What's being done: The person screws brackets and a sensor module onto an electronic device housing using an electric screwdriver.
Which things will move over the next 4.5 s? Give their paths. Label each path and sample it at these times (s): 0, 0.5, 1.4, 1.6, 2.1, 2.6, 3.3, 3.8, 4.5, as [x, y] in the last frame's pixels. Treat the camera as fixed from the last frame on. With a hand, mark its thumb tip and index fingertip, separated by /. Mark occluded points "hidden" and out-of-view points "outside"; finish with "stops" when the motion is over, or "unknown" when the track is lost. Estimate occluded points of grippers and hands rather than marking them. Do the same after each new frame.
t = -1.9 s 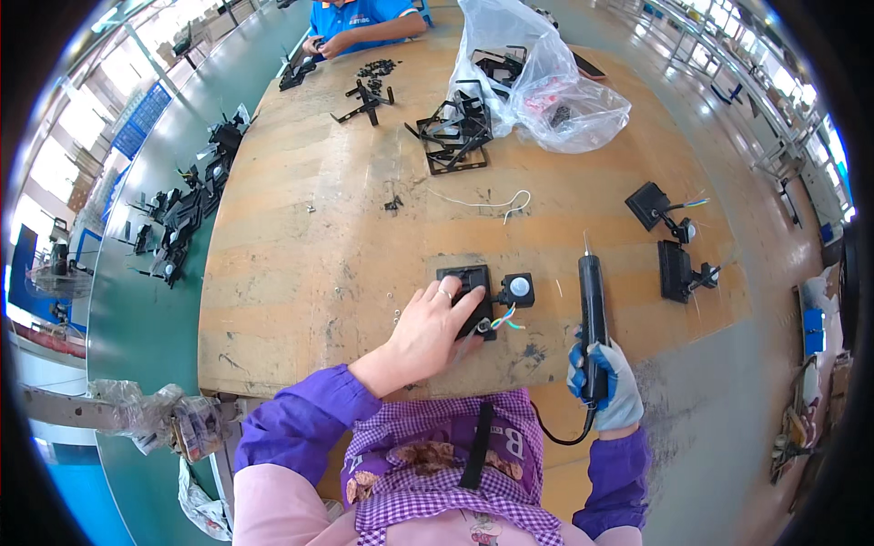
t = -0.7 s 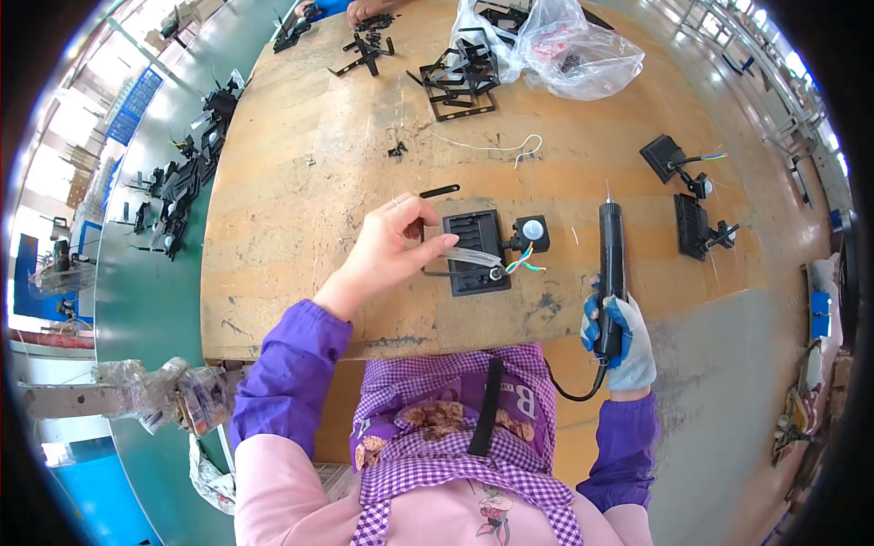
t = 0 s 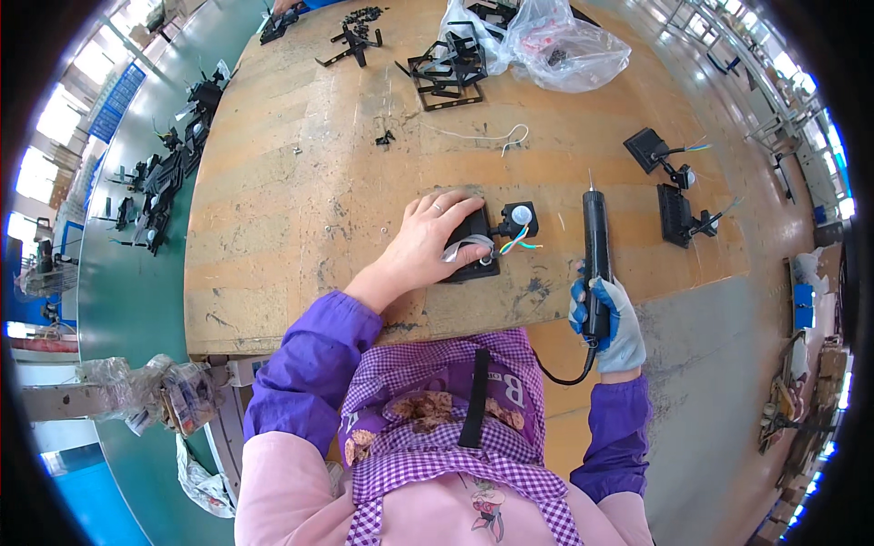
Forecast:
black electric screwdriver: [597, 259] [584, 276] [581, 308] [559, 354] [503, 394] [505, 391] [503, 394] [510, 397] [512, 396]
black floodlight housing with sensor: [468, 243] [458, 262] stops
black U-shaped bracket: [424, 255] [416, 274] stops
small black screw: hidden hidden hidden hidden [436, 297] [448, 299] [459, 308] [467, 306] [467, 309]
left hand: [478, 254]/[479, 202] [415, 185]/[418, 168] [384, 138]/[383, 133] [396, 205]/[405, 197] [419, 296]/[438, 293] [430, 295]/[449, 294] [447, 307]/[467, 301] [379, 258]/[380, 247] [377, 265]/[382, 257]
right hand: [598, 280]/[582, 267] [583, 311]/[571, 286] [573, 355]/[566, 321] [555, 416]/[542, 372] [520, 470]/[495, 415] [522, 465]/[497, 412] [510, 469]/[495, 421] [520, 468]/[501, 414] [524, 465]/[505, 414]

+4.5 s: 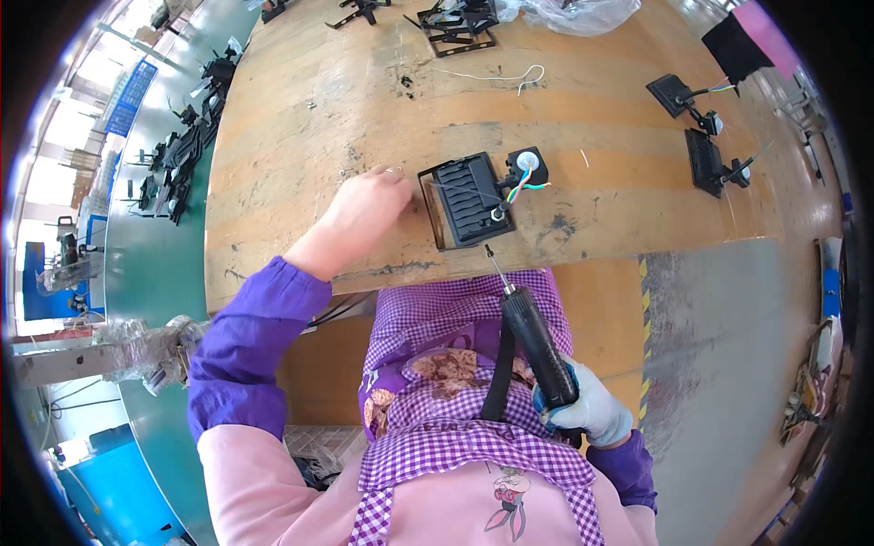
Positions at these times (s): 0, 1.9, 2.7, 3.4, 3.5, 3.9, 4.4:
black electric screwdriver: [537, 345] [535, 334] [535, 334] [535, 333] [535, 333] [533, 332] [529, 328]
right hand: [547, 423]/[529, 366] [545, 407]/[529, 363] [547, 407]/[529, 363] [544, 405]/[528, 364] [544, 404]/[527, 364] [541, 400]/[528, 363] [539, 397]/[522, 353]

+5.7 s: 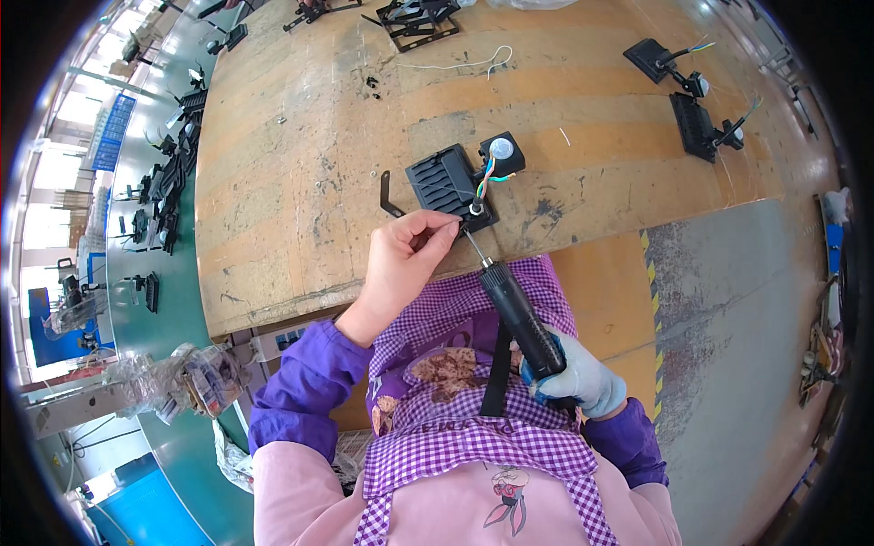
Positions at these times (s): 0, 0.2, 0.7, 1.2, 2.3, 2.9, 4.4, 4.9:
left hand: [451, 231]/[455, 226] [453, 236]/[455, 223] [453, 239]/[452, 224] [450, 237]/[447, 223] [439, 224]/[444, 219] [446, 248]/[442, 230] [453, 253]/[459, 235] [453, 252]/[459, 234]

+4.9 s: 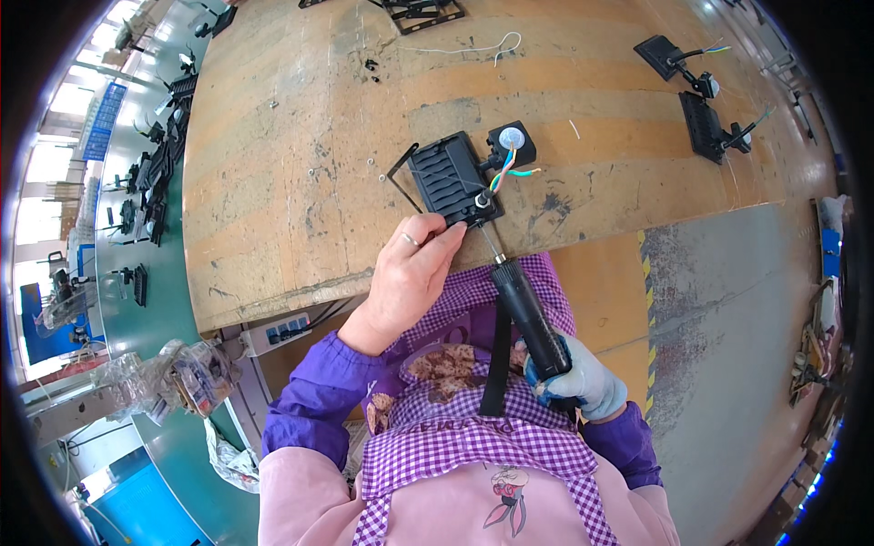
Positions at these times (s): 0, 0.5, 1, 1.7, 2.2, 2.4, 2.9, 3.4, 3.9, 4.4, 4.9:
black electric screwdriver: [530, 318] [530, 317] [530, 314] [531, 320] [531, 326] [532, 326] [529, 328] [523, 334] [520, 335] [518, 336] [515, 341]
black U-shaped bracket: [404, 195] [405, 191] [405, 187] hidden hidden hidden [401, 159] [400, 159] [399, 161] stops
left hand: [453, 245]/[461, 228] [451, 239]/[460, 225] [456, 240]/[460, 214] [463, 186]/[479, 154] [458, 246]/[487, 174] [461, 242]/[489, 172] [472, 241]/[497, 177] [477, 234]/[498, 176] [476, 233]/[495, 180] stops
right hand: [544, 393]/[522, 346] [548, 393]/[521, 346] [546, 391]/[520, 345] [557, 394]/[518, 356] [553, 402]/[517, 361] [553, 403]/[517, 362] [548, 405]/[516, 367] [520, 415]/[511, 366] [515, 415]/[508, 366] [515, 413]/[507, 369] [511, 419]/[505, 369]

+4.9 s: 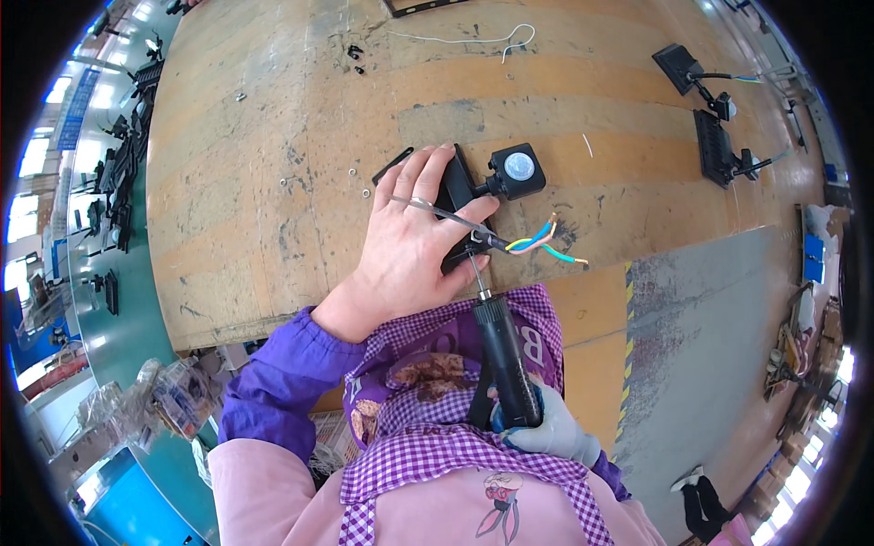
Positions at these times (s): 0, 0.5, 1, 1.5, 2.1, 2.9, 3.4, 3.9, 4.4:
black electric screwdriver: [505, 360] [505, 352] [584, 337] [580, 328] [585, 327] [566, 325] [554, 331] [537, 375] [512, 385]
black floodlight housing with sensor: [455, 205] [455, 203] [465, 214] [460, 206] [467, 172] [471, 205] stops
black U-shaped bracket: [381, 175] [382, 170] [473, 160] [498, 170] [473, 133] [516, 188] stops
left hand: [473, 259]/[492, 205] [474, 252]/[489, 200] [415, 234]/[477, 214] [477, 187]/[483, 158] [476, 226]/[494, 181] [336, 145]/[340, 137] [357, 68]/[353, 61] [382, 255]/[395, 241] [420, 307]/[441, 308]
right hand: [501, 440]/[494, 387] [494, 431]/[505, 376] [552, 403]/[563, 359] [556, 386]/[564, 343] [560, 383]/[567, 341] [555, 390]/[545, 338] [556, 396]/[538, 343] [555, 458]/[523, 389] [545, 472]/[500, 402]

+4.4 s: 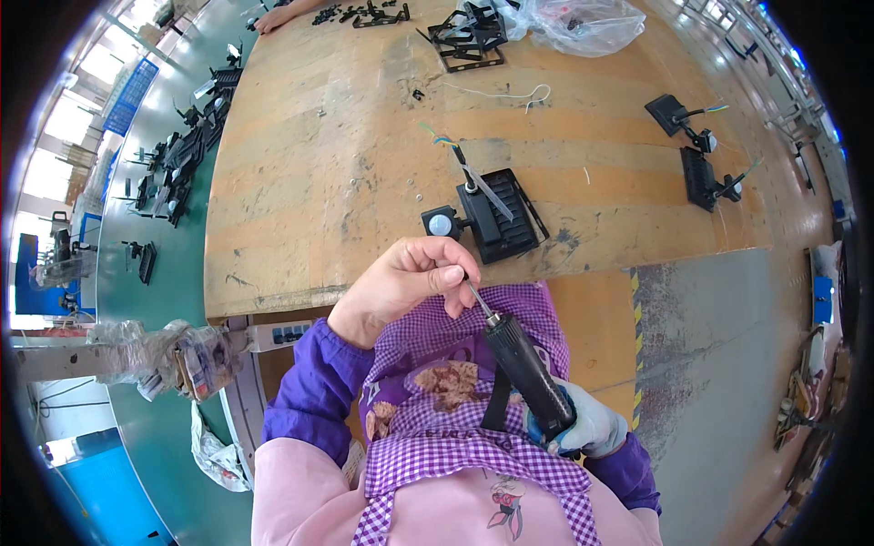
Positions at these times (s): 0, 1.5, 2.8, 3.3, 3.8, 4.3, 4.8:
black electric screwdriver: [526, 371] [520, 370] [533, 368] [534, 366] [535, 364] [548, 363] [555, 349]
small black screw: [464, 277] [476, 276] [478, 276] [488, 270] [493, 268] [509, 270] [514, 263]
left hand: [458, 271]/[472, 280] [469, 269]/[501, 274] [466, 261]/[471, 252] [476, 264]/[484, 252] [480, 274]/[488, 261] [485, 263]/[492, 253] [496, 266]/[500, 259]
right hand: [555, 455]/[514, 394] [518, 448]/[510, 381] [539, 443]/[523, 381] [542, 442]/[522, 382] [545, 442]/[522, 384] [554, 439]/[533, 381] [568, 412]/[542, 369]

